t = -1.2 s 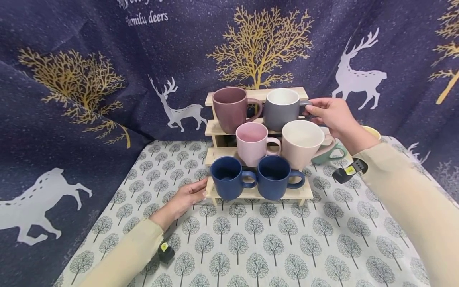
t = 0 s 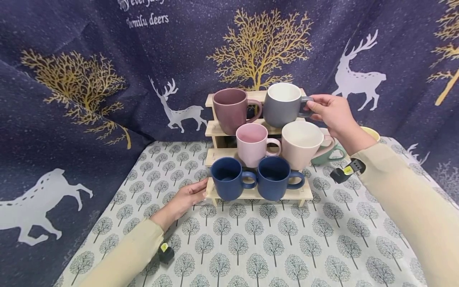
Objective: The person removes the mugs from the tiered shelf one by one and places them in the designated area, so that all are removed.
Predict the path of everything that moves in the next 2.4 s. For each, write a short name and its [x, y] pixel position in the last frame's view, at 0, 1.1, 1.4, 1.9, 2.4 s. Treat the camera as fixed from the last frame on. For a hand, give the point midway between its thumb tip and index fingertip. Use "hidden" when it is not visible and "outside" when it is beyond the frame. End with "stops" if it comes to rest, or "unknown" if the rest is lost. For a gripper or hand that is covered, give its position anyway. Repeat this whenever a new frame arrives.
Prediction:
gray mug with white interior: [283, 105] [285, 98] [289, 92] [298, 84] [313, 81]
right hand: [305, 100] [308, 94] [313, 89] [324, 79] [341, 75]

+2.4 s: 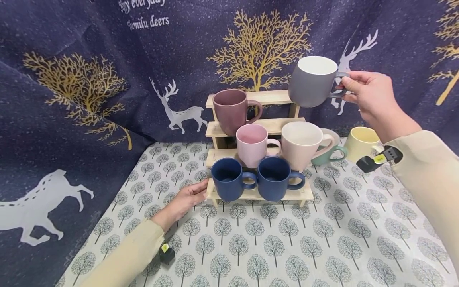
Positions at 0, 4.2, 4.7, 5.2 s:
gray mug with white interior: [313, 81] hidden [395, 146] [394, 147]

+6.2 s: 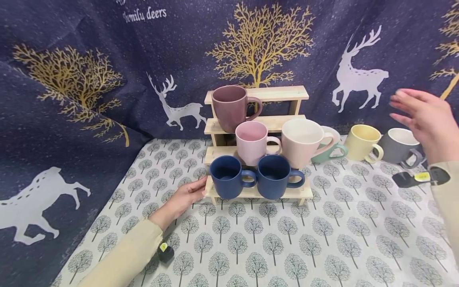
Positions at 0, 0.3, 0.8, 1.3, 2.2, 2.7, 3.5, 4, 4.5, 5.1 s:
dark mauve mug: [229, 108] [229, 108] [229, 108] [229, 108] [229, 108] [229, 107] [229, 103] [232, 89] [243, 70] [280, 50]
right hand: [398, 91] [343, 77] [273, 85] [255, 96] [249, 103] [249, 102] [249, 97] [253, 83] [269, 60] [311, 39]

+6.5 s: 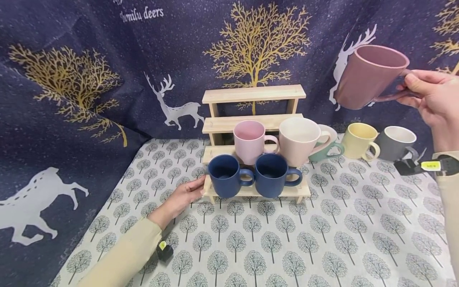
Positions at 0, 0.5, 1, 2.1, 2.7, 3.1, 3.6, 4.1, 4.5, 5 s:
dark mauve mug: [369, 77] [371, 98] [372, 119] [344, 156] [331, 163] stops

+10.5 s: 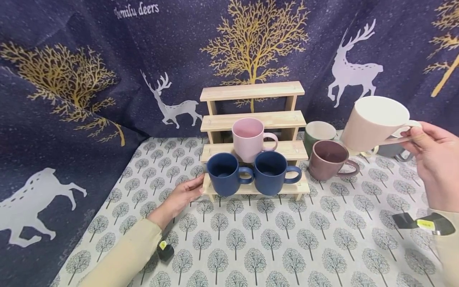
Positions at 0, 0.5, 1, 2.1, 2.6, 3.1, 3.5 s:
tapered cream mug: [373, 124] [374, 133] [374, 141] [367, 148] [364, 151] stops

